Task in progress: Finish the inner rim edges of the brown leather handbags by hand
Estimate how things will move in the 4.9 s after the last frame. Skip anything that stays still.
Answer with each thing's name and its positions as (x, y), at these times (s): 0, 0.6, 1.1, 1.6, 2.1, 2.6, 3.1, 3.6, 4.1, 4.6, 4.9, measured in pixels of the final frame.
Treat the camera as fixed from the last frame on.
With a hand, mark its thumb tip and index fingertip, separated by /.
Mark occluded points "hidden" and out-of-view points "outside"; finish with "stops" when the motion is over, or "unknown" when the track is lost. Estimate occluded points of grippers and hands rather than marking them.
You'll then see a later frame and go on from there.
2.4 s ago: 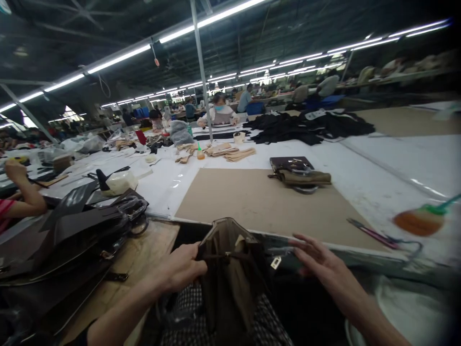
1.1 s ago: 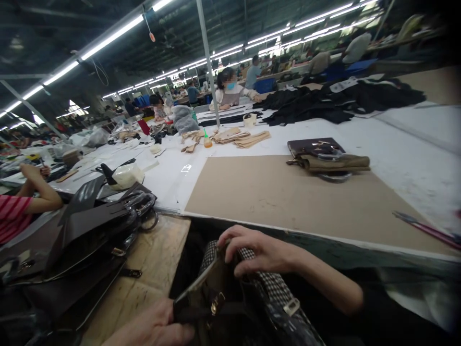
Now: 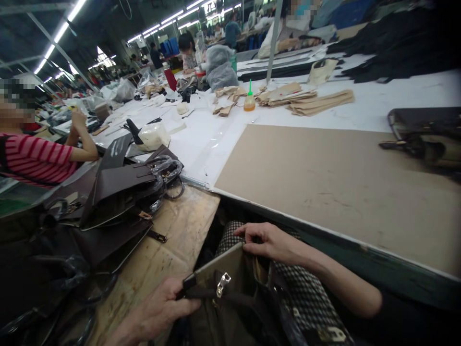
brown leather handbag with olive lining: (238, 302) (240, 299) (251, 304) (248, 311) (251, 321) (255, 324) (270, 340) outside outside outside outside
left hand: (198, 303)/(202, 304) (204, 297)/(209, 257) (231, 268)/(230, 275) (246, 266)/(234, 269) (211, 283)/(196, 293) (279, 290)/(269, 256) (282, 291)/(278, 276) (240, 328)/(254, 306) (286, 315)/(286, 286) (280, 307)/(275, 299) (280, 307)/(267, 296)
right hand: (246, 248)/(255, 250) (253, 248)/(260, 252) (263, 255)/(266, 257) (260, 256)/(261, 245) (266, 262)/(267, 251) (271, 262)/(269, 259) outside/(326, 300) outside/(414, 323) (388, 344)/(372, 328) (351, 323)/(340, 318) (349, 327)/(363, 344)

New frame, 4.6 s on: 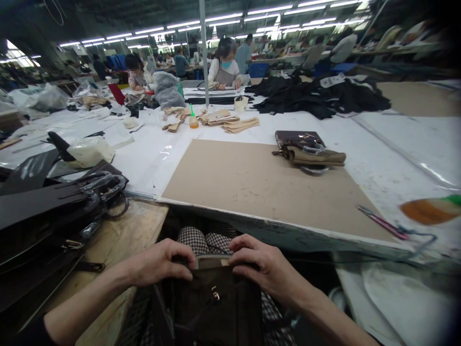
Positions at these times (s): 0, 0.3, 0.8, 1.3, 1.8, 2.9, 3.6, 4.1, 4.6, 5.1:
brown leather handbag with olive lining: (214, 303) (213, 306) (213, 302) (212, 302) (218, 305) (200, 302) (209, 295) (210, 298) (214, 307) (207, 307)
left hand: (193, 277)/(193, 274) (192, 277)/(187, 274) (199, 261)/(183, 263) (201, 261)/(209, 256) (202, 265)/(203, 269) (169, 293)/(177, 257) (185, 273)/(185, 264) (191, 273)/(191, 265) (202, 265)/(193, 271) (178, 271)/(176, 279)
right hand: (237, 269)/(231, 268) (234, 271)/(240, 278) (233, 263)/(247, 259) (231, 268)/(227, 261) (239, 275)/(233, 277) (207, 275)/(199, 271) (203, 267)/(205, 266) (206, 275)/(202, 268) (209, 279)/(209, 274) (203, 269)/(199, 273)

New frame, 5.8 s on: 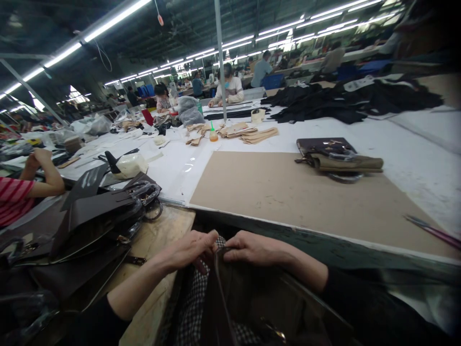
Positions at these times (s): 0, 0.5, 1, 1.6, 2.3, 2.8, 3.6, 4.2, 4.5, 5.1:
brown leather handbag with olive lining: (256, 308) (276, 270) (264, 274) (240, 281) (223, 284) (225, 286) (230, 284) (228, 283) (226, 284) (229, 287)
left hand: (216, 235)/(213, 254) (229, 271)/(228, 250) (232, 278)/(231, 271) (215, 288)/(214, 279) (196, 280)/(196, 268) (194, 272)/(197, 272) (196, 276)/(203, 268) (199, 268)/(195, 276) (200, 265)/(193, 256) (205, 269)/(205, 265)

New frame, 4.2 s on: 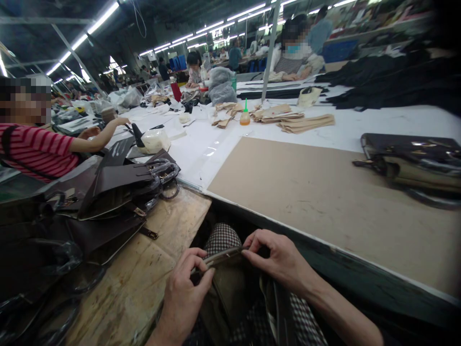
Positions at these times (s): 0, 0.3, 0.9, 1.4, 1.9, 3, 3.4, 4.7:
brown leather handbag with olive lining: (241, 298) (239, 297) (241, 302) (246, 300) (250, 299) (270, 327) (250, 294) (277, 291)
left hand: (209, 268)/(204, 275) (211, 266)/(204, 251) (215, 271)/(216, 265) (227, 261)/(223, 272) (245, 252)/(245, 252) (237, 283)/(230, 281) (235, 266)/(248, 250) (252, 263)/(248, 257)
right hand: (248, 252)/(255, 255) (246, 249)/(252, 252) (247, 256)/(234, 239) (250, 256)/(243, 248) (244, 252)/(244, 245) (375, 334)/(348, 266) (305, 304)/(283, 271) (303, 268)/(287, 254)

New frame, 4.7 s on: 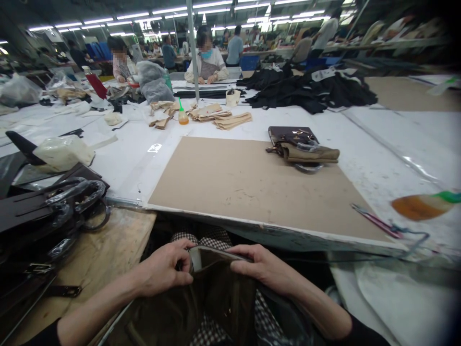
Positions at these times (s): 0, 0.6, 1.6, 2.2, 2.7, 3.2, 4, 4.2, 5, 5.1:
brown leather handbag with olive lining: (212, 303) (199, 305) (192, 321) (197, 312) (200, 303) (201, 303) (203, 302) (202, 302) (199, 305) (198, 306)
left hand: (190, 281)/(184, 276) (189, 292)/(184, 281) (189, 296)/(188, 291) (210, 283)/(209, 279) (210, 268)/(206, 264) (209, 259)/(205, 264) (210, 258)/(204, 262) (209, 256)/(203, 261) (210, 257)/(213, 238) (211, 260)/(217, 248)
right hand: (231, 267)/(220, 255) (232, 261)/(224, 255) (225, 294)/(228, 292) (224, 278)/(227, 277) (226, 266)/(223, 258) (230, 261)/(221, 262) (231, 263)/(223, 263) (231, 261)/(227, 267) (230, 270)/(221, 270) (232, 269)/(223, 269)

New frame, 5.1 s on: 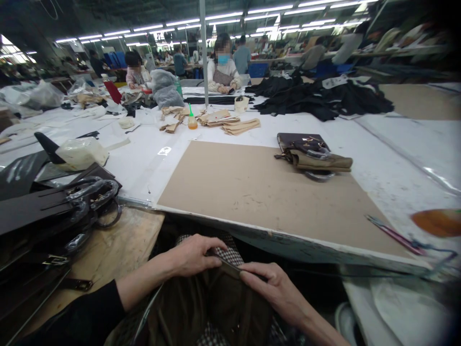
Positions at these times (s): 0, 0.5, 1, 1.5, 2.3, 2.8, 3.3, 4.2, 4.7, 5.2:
brown leather handbag with olive lining: (207, 308) (207, 327) (203, 339) (226, 336) (228, 331) (213, 326) (203, 326) outside outside (213, 339)
left hand: (220, 263)/(226, 251) (220, 278)/(220, 280) (177, 318)/(196, 286) (202, 320)/(210, 297) (216, 288)/(209, 295) (199, 296)/(195, 292) (185, 304)/(192, 294) (182, 316)/(187, 303) (183, 313)/(191, 288) (198, 298)/(197, 296)
right hand: (242, 273)/(232, 273) (223, 282)/(214, 276) (230, 284)/(224, 289) (233, 291)/(222, 280) (226, 284)/(239, 286) (224, 296)/(217, 284) (207, 291)/(192, 270) (202, 296)/(198, 293) (207, 304)/(201, 300) (212, 290)/(207, 280)

